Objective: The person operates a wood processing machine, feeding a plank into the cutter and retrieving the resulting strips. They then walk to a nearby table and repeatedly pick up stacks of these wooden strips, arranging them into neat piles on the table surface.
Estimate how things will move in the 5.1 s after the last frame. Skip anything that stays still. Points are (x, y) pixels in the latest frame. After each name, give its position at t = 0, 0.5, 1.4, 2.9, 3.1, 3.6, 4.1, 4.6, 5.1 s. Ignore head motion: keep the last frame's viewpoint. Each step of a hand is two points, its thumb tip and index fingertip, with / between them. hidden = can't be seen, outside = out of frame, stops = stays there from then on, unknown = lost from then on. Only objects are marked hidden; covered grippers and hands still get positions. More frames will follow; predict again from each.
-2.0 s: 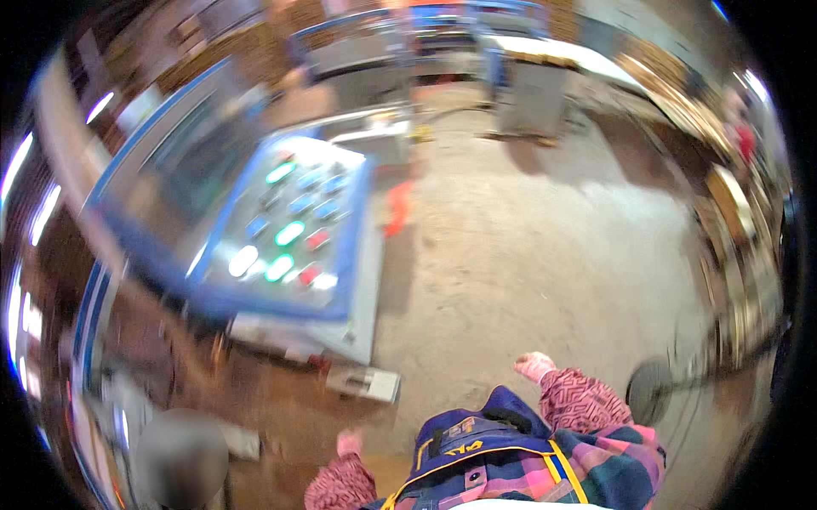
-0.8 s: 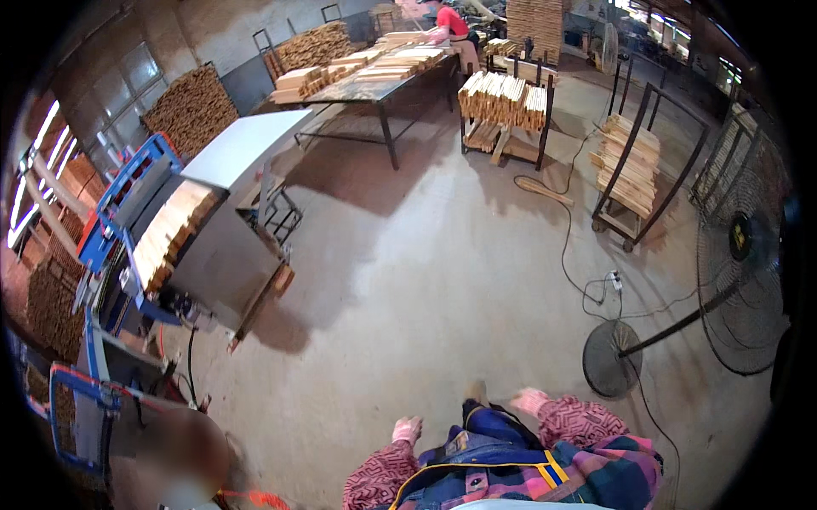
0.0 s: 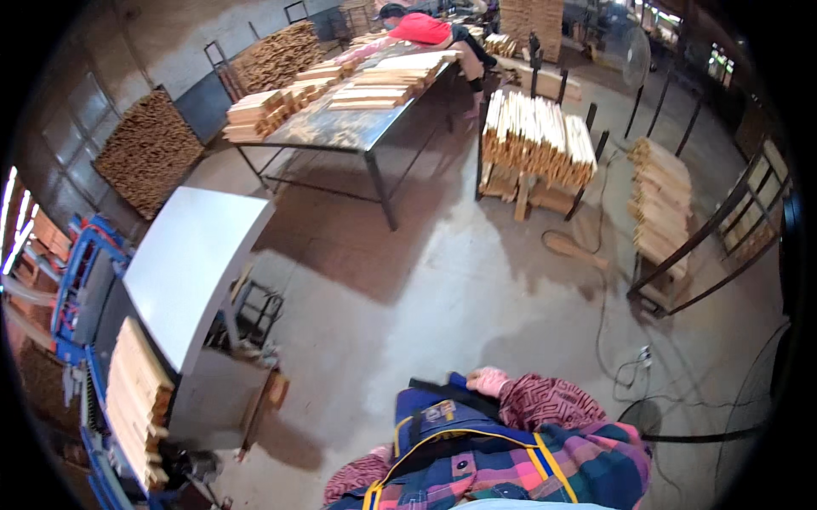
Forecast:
bundle of pale wooden strips: (373, 92) (373, 92) (373, 92) (377, 67) (368, 42) (358, 56) (388, 89) (389, 95) (393, 90)
left hand: (389, 448)/(389, 445) (382, 285)/(380, 288) (380, 109)/(376, 112) (379, 61)/(366, 69) (369, 34)/(349, 34) (372, 62)/(357, 64) (403, 86)/(401, 91) (371, 92)/(365, 96) (385, 80)/(380, 89)
right hand: (468, 386)/(469, 380) (478, 301)/(476, 301) (421, 100)/(422, 100) (382, 56)/(390, 62) (374, 29)/(372, 33) (370, 42)/(368, 45) (369, 86)/(368, 88) (396, 86)/(406, 83) (395, 81)/(410, 87)

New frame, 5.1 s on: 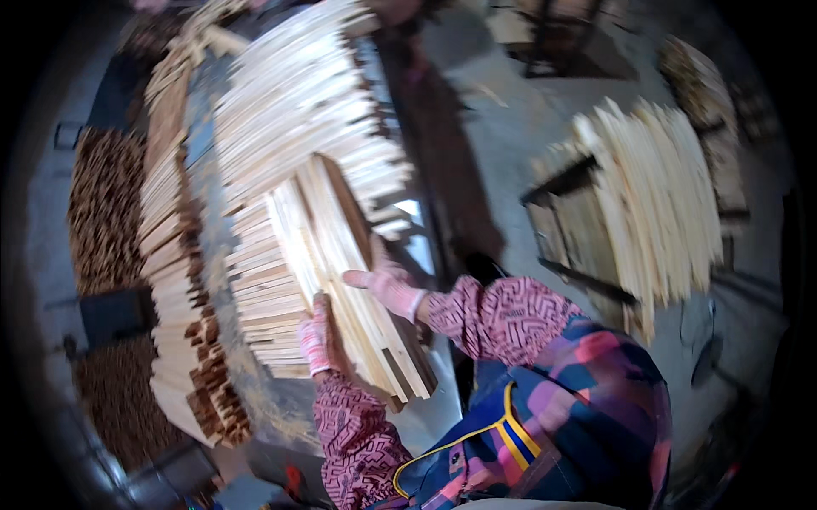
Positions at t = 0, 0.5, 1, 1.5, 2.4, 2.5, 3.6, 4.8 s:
bundle of pale wooden strips: (345, 274) (532, 319) (742, 280) (727, 189) (709, 193) (710, 196) hidden hidden
bundle of pale wooden strips: hidden hidden hidden hidden hidden hidden (329, 339) (355, 360)
left hand: (321, 296)/(328, 308) (472, 336)/(446, 326) (708, 312)/(705, 287) (712, 224)/(702, 212) (687, 304)/(682, 290) (682, 314)/(677, 301) (420, 382)/(399, 389) (370, 370)/(367, 378)
right hand: (347, 279)/(375, 237) (527, 338)/(564, 272) (748, 288)/(744, 254) (732, 180)/(724, 176) (688, 208)/(697, 190) (686, 215)/(695, 196) (399, 289)/(380, 260) (336, 302)/(345, 303)

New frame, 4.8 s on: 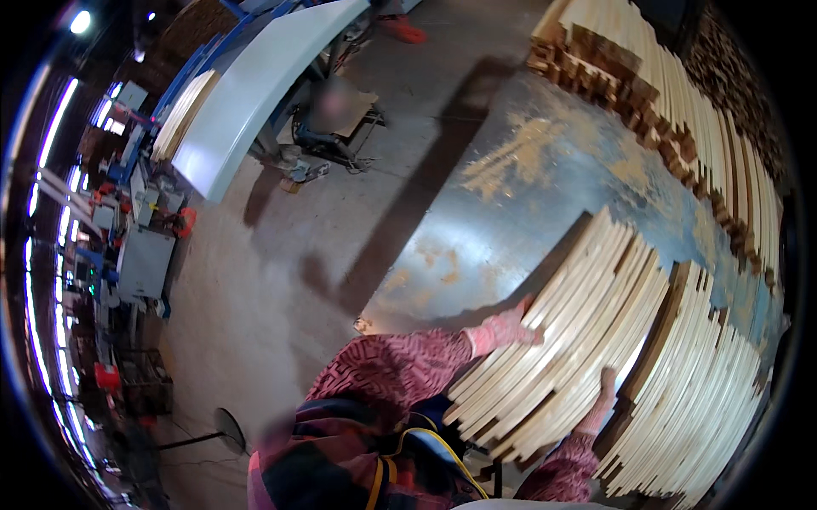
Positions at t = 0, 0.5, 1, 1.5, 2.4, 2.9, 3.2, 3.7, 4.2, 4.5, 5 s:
bundle of pale wooden strips: (562, 334) (386, 293) (228, 183) (226, 131) (201, 123) (213, 119) (228, 118) (245, 114) (218, 114) (225, 114) (213, 111)
left hand: (541, 341)/(527, 296) (359, 328)/(358, 267) (206, 198)/(218, 179) (199, 138)/(204, 136) (178, 167)/(177, 162) (178, 171)/(179, 167) (176, 170)/(180, 160) (180, 157)/(185, 146) (185, 158)/(188, 137) (202, 125)/(211, 115) (179, 112)/(181, 103)
right hand: (612, 373)/(601, 364) (416, 351)/(436, 310) (217, 158)/(236, 156) (242, 108)/(252, 109) (209, 131)/(228, 126) (204, 132)/(223, 125) (218, 124)/(239, 122) (236, 119)/(256, 117) (231, 120)/(252, 118) (221, 120)/(245, 119) (236, 134)/(240, 145)

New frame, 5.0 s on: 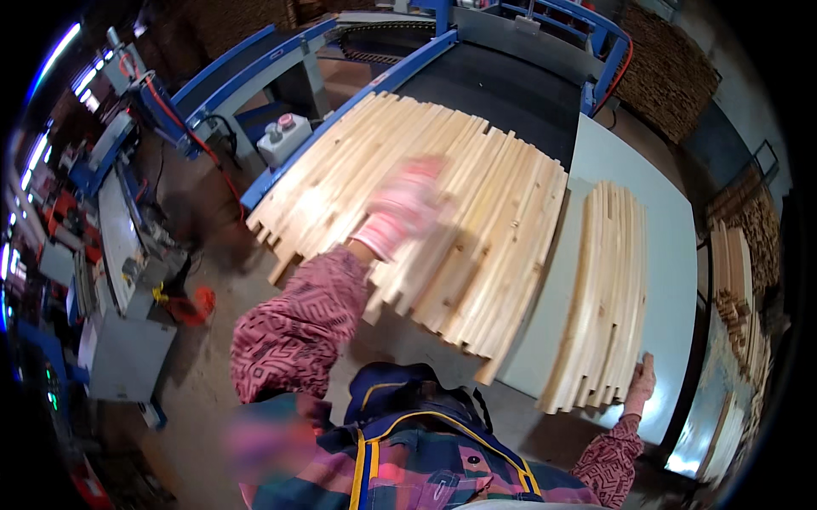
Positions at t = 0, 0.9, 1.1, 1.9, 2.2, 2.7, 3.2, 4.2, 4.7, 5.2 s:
bundle of pale wooden strips: (604, 297) (604, 297) (604, 297) (601, 297) (595, 310) (590, 340) stops
left hand: (449, 202)/(435, 167) (288, 146)/(278, 124) (287, 144)/(277, 121) (575, 293)/(557, 257) (565, 307)/(550, 272) (503, 380)/(496, 348) (403, 484)/(400, 470) outside outside outside
right hand: (651, 357)/(637, 364) (477, 208)/(503, 183) (527, 265)/(562, 242) (638, 296)/(642, 286) (623, 311)/(633, 298) (640, 352)/(639, 338) (447, 459)/(449, 454) (441, 504)/(447, 505) outside outside

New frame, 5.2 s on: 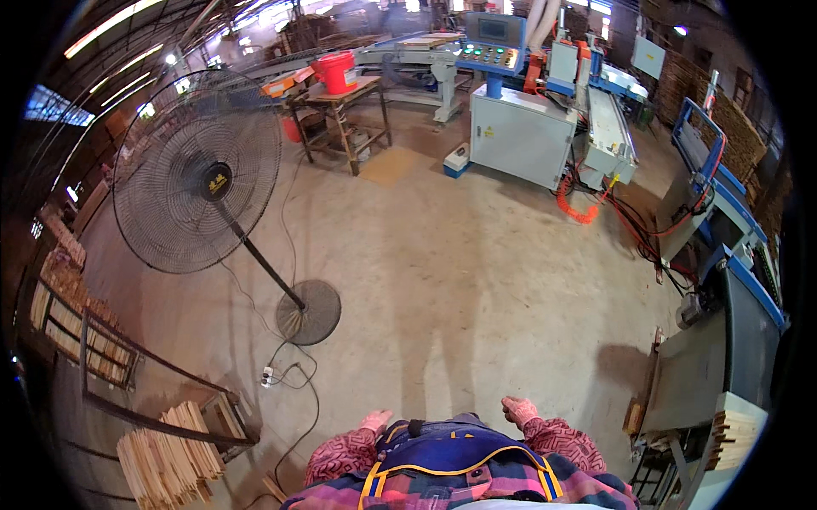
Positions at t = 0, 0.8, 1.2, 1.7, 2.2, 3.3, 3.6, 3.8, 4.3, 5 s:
left hand: (392, 418)/(387, 415) (426, 419)/(418, 417) (413, 417)/(398, 412) (412, 403)/(397, 386) (498, 427)/(497, 419) (456, 299)/(450, 295) (425, 264)/(416, 268) (403, 252)/(396, 259) (388, 199)/(385, 206) (387, 127)/(382, 134)
right hand: (504, 404)/(503, 408) (519, 426)/(518, 423) (513, 428)/(512, 423) (508, 444)/(506, 443) (502, 499)/(507, 502) (505, 319)/(505, 324) (510, 278)/(512, 280) (504, 246)/(506, 245) (441, 159)/(441, 162) (443, 122)/(443, 123)

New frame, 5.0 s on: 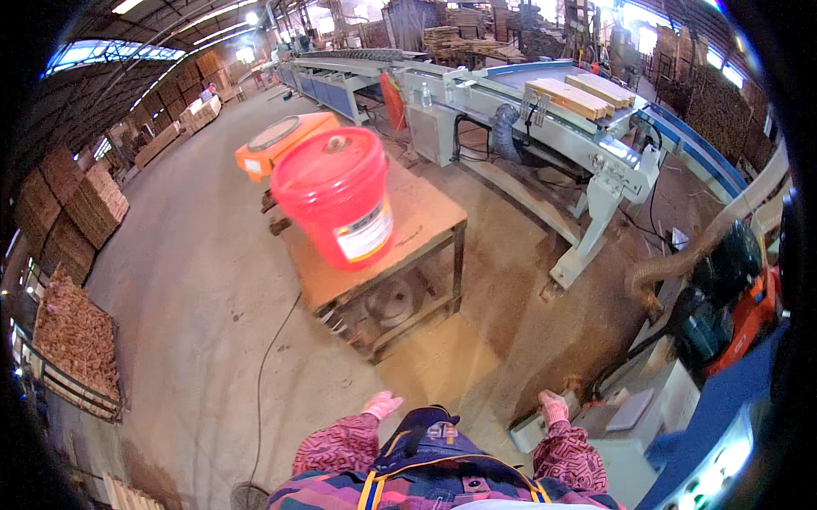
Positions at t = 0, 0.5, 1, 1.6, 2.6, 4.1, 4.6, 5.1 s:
left hand: (406, 399)/(397, 392) (514, 298)/(507, 296) (570, 249)/(564, 248) (643, 175)/(639, 158) (633, 203)/(627, 207) (644, 205)/(635, 215) (645, 205)/(637, 215) (635, 195)/(626, 203)
right hand: (540, 401)/(542, 396) (562, 352)/(563, 349) (614, 280)/(612, 279) (670, 214)/(671, 216) (626, 121)/(626, 117) (570, 92)/(564, 89) (613, 120)/(608, 119) (648, 159)/(646, 163)

